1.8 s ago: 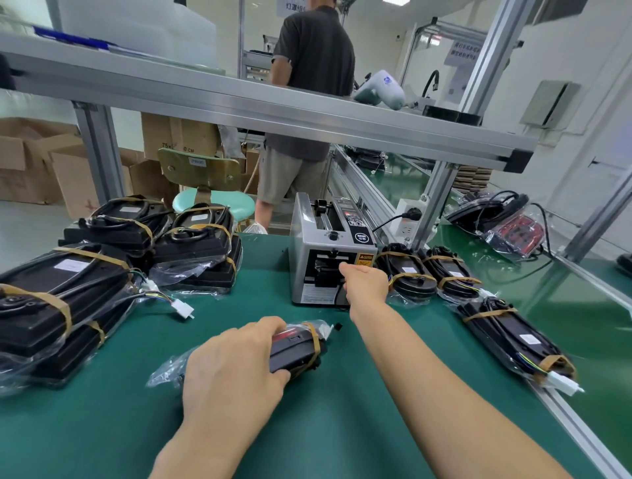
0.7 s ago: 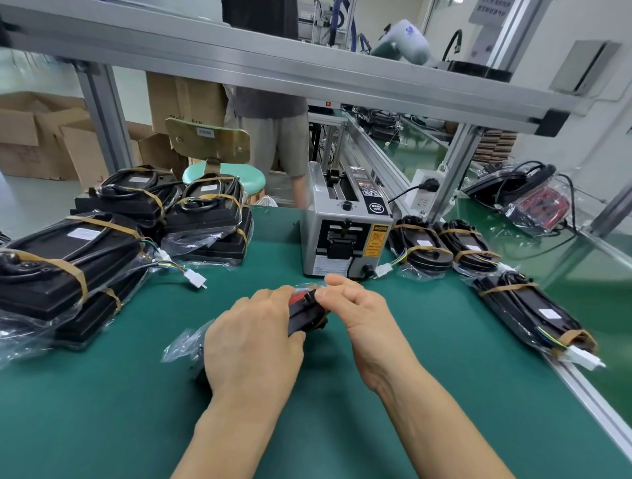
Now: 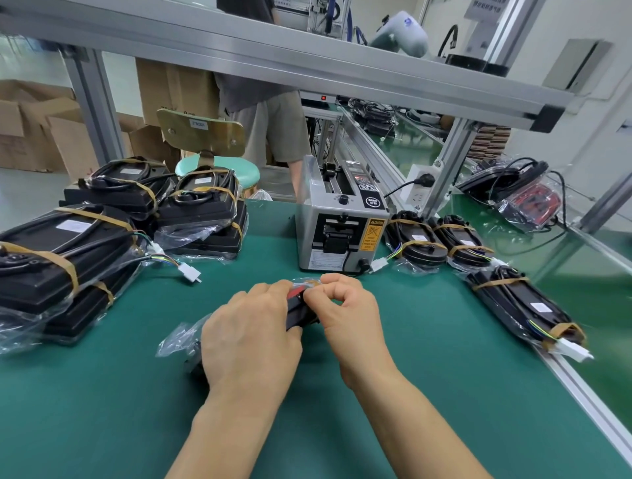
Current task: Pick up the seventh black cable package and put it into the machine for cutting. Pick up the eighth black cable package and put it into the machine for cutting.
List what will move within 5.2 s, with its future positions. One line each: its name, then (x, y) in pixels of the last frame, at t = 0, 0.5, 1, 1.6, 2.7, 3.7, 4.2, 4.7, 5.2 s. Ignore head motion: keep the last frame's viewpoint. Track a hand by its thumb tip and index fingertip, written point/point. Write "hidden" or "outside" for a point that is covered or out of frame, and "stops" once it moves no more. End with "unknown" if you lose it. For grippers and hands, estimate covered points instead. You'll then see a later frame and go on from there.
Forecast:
black lamp unit with cable in plastic wrap: (262, 327) (261, 328) (262, 329) (262, 327) (194, 283) hidden hidden (112, 158) (112, 158)
left hand: (297, 312)/(287, 281) (296, 316)/(285, 286) (298, 311)/(287, 283) (295, 312)/(288, 281) (170, 274)/(172, 275) unknown
right hand: (306, 296)/(300, 311) (305, 295)/(297, 306) (306, 298)/(302, 305) (303, 294)/(313, 278) (372, 391)/(373, 361) unknown

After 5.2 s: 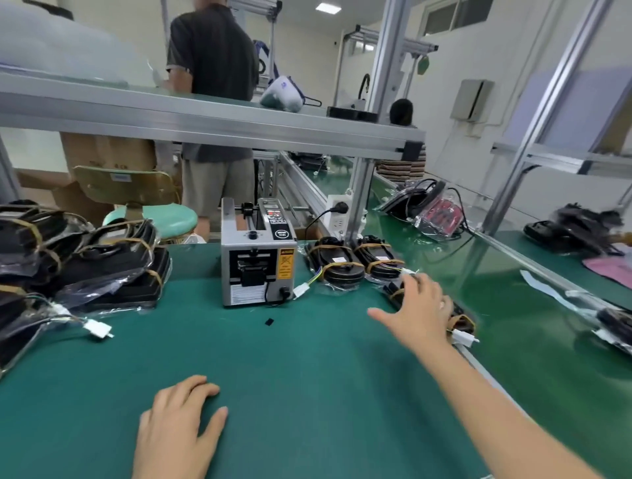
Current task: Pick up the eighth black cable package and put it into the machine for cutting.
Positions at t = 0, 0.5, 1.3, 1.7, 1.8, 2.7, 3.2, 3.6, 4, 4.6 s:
black and red lamp unit with cable in plastic wrap: (430, 309) (421, 304) (220, 346) (198, 350) (195, 353) (192, 346) (188, 345) (155, 327) (158, 318) (148, 316)
tan rubber band: (461, 324) (387, 315) (252, 299) (226, 308) (236, 302) (222, 303) hidden hidden hidden hidden
left hand: (226, 418)/(219, 401) (231, 418)/(230, 398) (222, 383)/(216, 303) (215, 389)/(191, 324) (212, 393)/(185, 323) (200, 363)/(196, 294) (179, 370)/(209, 306) (169, 339)/(149, 283) (173, 331)/(157, 284) (182, 330)/(169, 282)
right hand: (368, 309)/(401, 279) (417, 327)/(451, 296) (275, 300)/(268, 250) (208, 287)/(211, 294) (210, 288)/(218, 293) (242, 274)/(224, 286) (232, 282)/(211, 299) (273, 270)/(266, 273) (260, 260)/(260, 264) (124, 327)/(131, 335)

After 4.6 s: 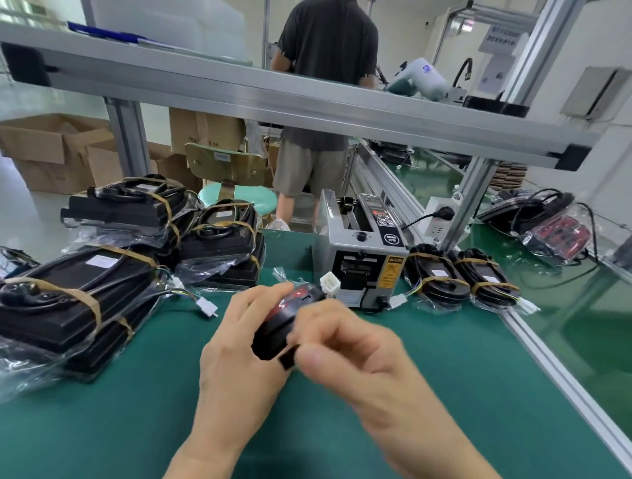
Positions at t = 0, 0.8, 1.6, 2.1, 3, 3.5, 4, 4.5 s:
black and red lamp unit with cable in plastic wrap: (282, 324) (285, 337) (292, 341) (279, 341) (269, 373) (262, 365) (276, 357) (276, 360)
left hand: (314, 345)/(304, 289) (316, 356)/(300, 299) (324, 362)/(306, 302) (297, 361)/(280, 305) (251, 354)/(257, 342) (276, 405)/(256, 344) (272, 397)/(257, 344) (275, 398)/(256, 346)
right hand: (290, 351)/(301, 366) (311, 307)/(309, 318) (316, 312)/(329, 282) (312, 337)/(331, 293) (301, 381)/(286, 329) (299, 374)/(276, 319) (363, 271)/(359, 276) (360, 264)/(370, 274)

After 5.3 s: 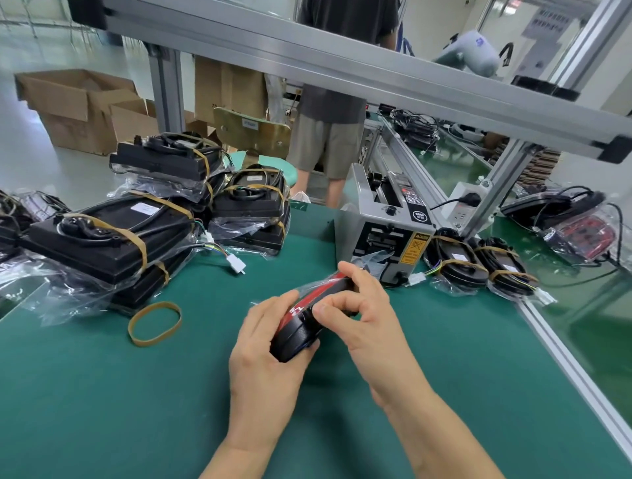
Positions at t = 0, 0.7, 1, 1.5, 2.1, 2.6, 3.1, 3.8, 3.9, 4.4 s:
black and red lamp unit with cable in plastic wrap: (308, 316) (310, 320) (312, 319) (289, 328) (296, 323) (290, 323) (294, 322) (290, 329) stops
left hand: (319, 348)/(303, 295) (319, 347)/(303, 297) (318, 347)/(302, 295) (279, 371)/(276, 301) (344, 332)/(346, 269) (340, 334)/(357, 289) (341, 331)/(338, 286) (334, 332)/(340, 285) (335, 327)/(341, 280) (336, 325)/(339, 276)
right hand: (309, 310)/(307, 318) (311, 315)/(312, 325) (304, 311)/(329, 275) (342, 313)/(345, 267) (364, 287)/(362, 283) (351, 282)/(351, 283) (385, 238)/(390, 243) (354, 288)/(363, 305) (352, 290)/(355, 304) (345, 291)/(340, 301)

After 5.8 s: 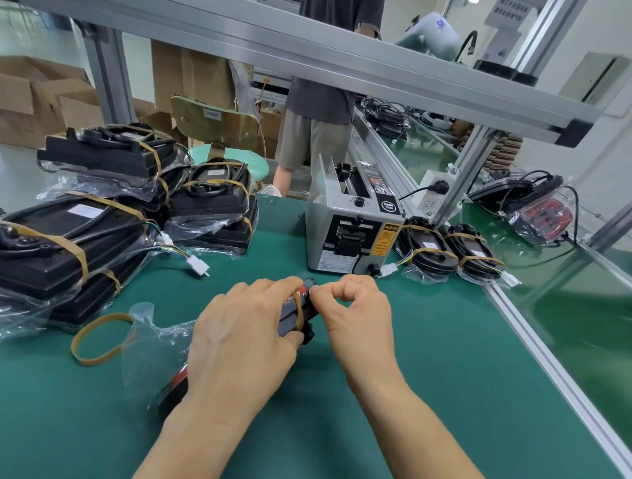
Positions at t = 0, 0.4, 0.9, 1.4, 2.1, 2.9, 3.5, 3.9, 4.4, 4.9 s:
black and red lamp unit with cable in plastic wrap: (247, 339) (249, 341) (249, 344) (276, 304) (241, 287) (275, 286) (283, 281) stops
left hand: (299, 336)/(301, 286) (303, 330)/(304, 279) (300, 345)/(307, 291) (268, 326)/(255, 231) (217, 352)/(248, 260) (252, 341)/(286, 266) (272, 332)/(288, 254) stops
right hand: (310, 290)/(310, 307) (328, 288)/(340, 276) (306, 292)/(315, 274) (300, 328)/(316, 234) (288, 294)/(279, 252) (357, 231)/(367, 238) (302, 268)/(300, 272) (297, 266)/(298, 273) stops

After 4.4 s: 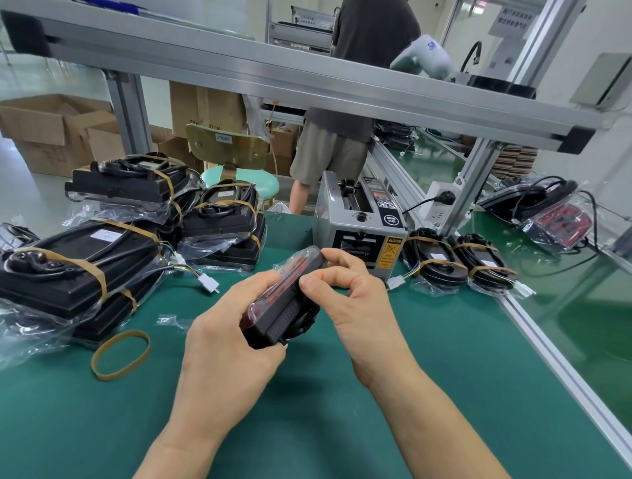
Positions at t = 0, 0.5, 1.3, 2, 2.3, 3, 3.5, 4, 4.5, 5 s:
black and red lamp unit with cable in plastic wrap: (284, 299) (284, 299) (283, 300) (263, 321) (286, 315) (262, 337) (265, 334) (275, 328) (278, 330) (279, 337)
left hand: (274, 347)/(288, 274) (273, 349)/(288, 274) (275, 351)/(286, 276) (220, 395)/(235, 296) (222, 358)/(209, 271) (250, 300)/(250, 303) (223, 340)/(236, 304) (283, 383)/(264, 309) (269, 383)/(268, 318) (270, 386)/(271, 323)
right hand: (298, 282)/(298, 289) (298, 283)/(297, 292) (288, 289)/(312, 261) (297, 366)/(293, 293) (313, 338)/(305, 292) (297, 347)/(272, 303) (307, 335)/(276, 297) (336, 308)/(316, 266) (363, 248)/(361, 253) (359, 247)/(370, 255)

